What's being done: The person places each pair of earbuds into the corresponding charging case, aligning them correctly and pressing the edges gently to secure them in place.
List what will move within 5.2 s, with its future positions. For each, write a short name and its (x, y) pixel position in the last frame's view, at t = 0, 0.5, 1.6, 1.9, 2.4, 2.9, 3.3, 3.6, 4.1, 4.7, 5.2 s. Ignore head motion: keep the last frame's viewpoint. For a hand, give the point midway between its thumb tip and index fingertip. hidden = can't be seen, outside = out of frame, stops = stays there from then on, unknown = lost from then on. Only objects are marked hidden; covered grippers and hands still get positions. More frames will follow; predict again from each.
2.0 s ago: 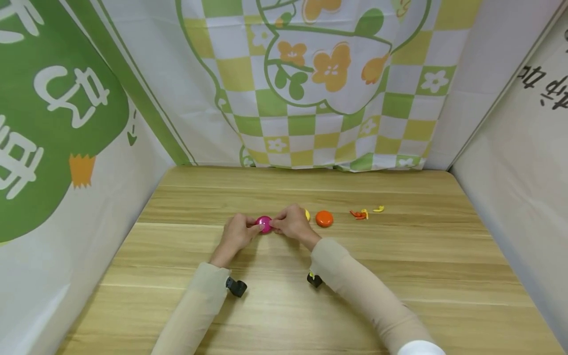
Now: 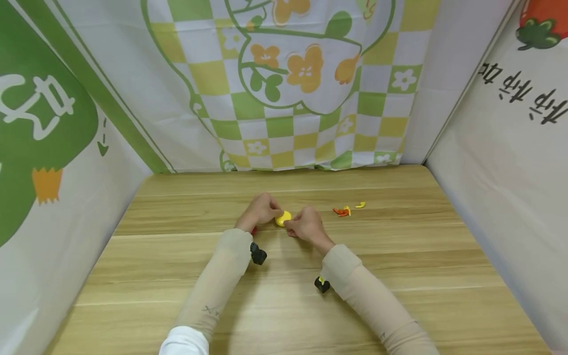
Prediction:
yellow earbud charging case: (283, 218) (283, 209) (298, 230) (299, 233) (301, 236) (302, 236) (302, 235) (302, 233) (300, 231) stops
left hand: (275, 211) (273, 209) (289, 232) (290, 236) (292, 238) (293, 238) (292, 238) (292, 238) (288, 234) stops
right hand: (278, 226) (281, 210) (296, 229) (298, 233) (298, 233) (299, 233) (299, 228) (300, 226) (318, 206) (348, 192) (356, 200)

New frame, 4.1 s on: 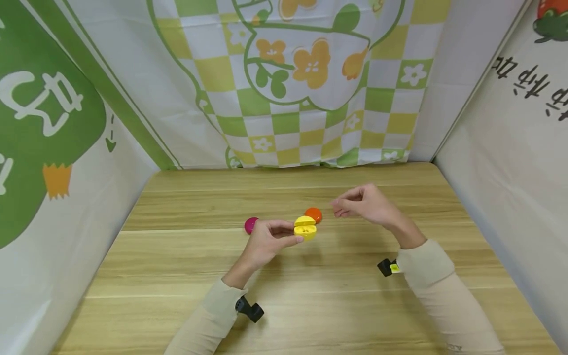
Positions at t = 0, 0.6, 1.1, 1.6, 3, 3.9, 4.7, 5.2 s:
yellow earbud: (366, 203) (366, 203) (366, 203) (364, 205) (367, 195) (343, 210) (309, 221) (301, 226)
right hand: (324, 204) (354, 189) (362, 198) (359, 201) (361, 194) (338, 208) (303, 222) (303, 222)

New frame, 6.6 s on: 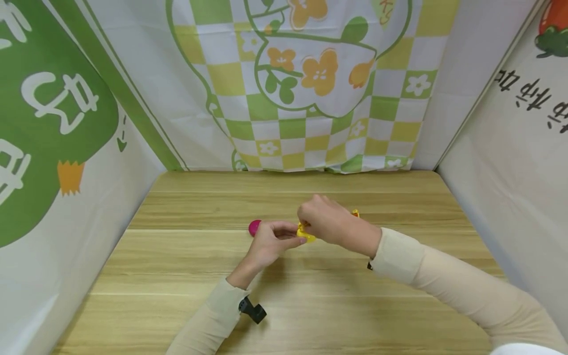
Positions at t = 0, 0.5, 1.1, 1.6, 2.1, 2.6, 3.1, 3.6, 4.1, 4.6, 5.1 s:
yellow earbud: (356, 212) (356, 212) (356, 212) (356, 212) (356, 212) (356, 212) (356, 213) (356, 213) (358, 207) (363, 196) (358, 190)
right hand: (299, 227) (298, 229) (299, 223) (330, 204) (347, 202) (347, 206) (346, 209) (347, 212) (350, 205) (353, 196) (348, 190)

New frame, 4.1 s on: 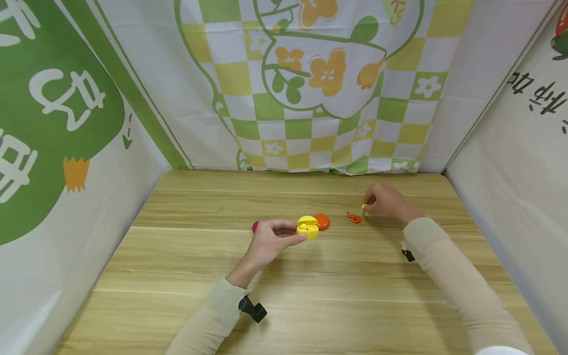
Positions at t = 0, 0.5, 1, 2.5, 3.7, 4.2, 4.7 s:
yellow earbud: (364, 209) (369, 199) (365, 192) (319, 221) (311, 228) (310, 227) hidden
right hand: (355, 207) (359, 198) (354, 192) (312, 221) (304, 234) (307, 230) (308, 228)

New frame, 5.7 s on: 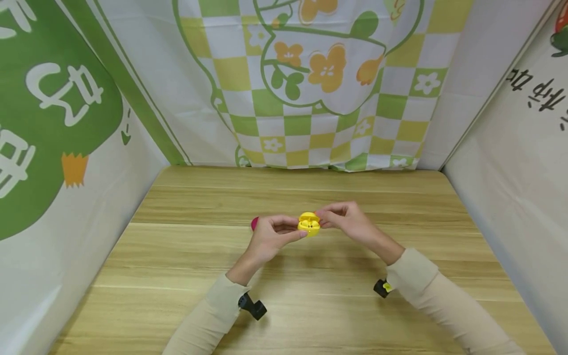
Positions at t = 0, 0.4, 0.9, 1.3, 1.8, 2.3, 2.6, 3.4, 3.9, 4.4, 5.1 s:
yellow earbud charging case: (309, 224) (308, 224) (306, 224) (303, 226) (289, 232) (274, 240) (269, 241) stops
left hand: (296, 227) (295, 226) (295, 225) (292, 227) (278, 234) (263, 241) (259, 242) (256, 242) (268, 227) (297, 215) (307, 216)
right hand: (308, 213) (305, 214) (305, 217) (303, 222) (288, 232) (272, 239) (268, 240) (267, 241) (293, 230) (323, 220) (320, 217)

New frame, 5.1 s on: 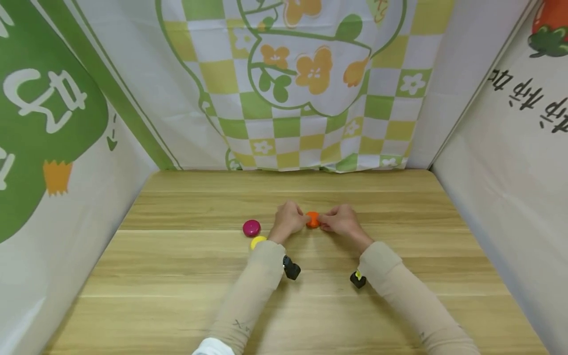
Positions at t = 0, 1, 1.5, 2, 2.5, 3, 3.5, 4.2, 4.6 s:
orange earbud charging case: (312, 220) (319, 223) (321, 237) stops
left hand: (298, 218) (308, 224) (309, 238) (310, 241) (311, 239) (312, 240) (313, 241) (310, 242) (308, 240)
right hand: (311, 218) (316, 222) (318, 239) (321, 238) (317, 236) (319, 235) (322, 232) (342, 215) (347, 211)

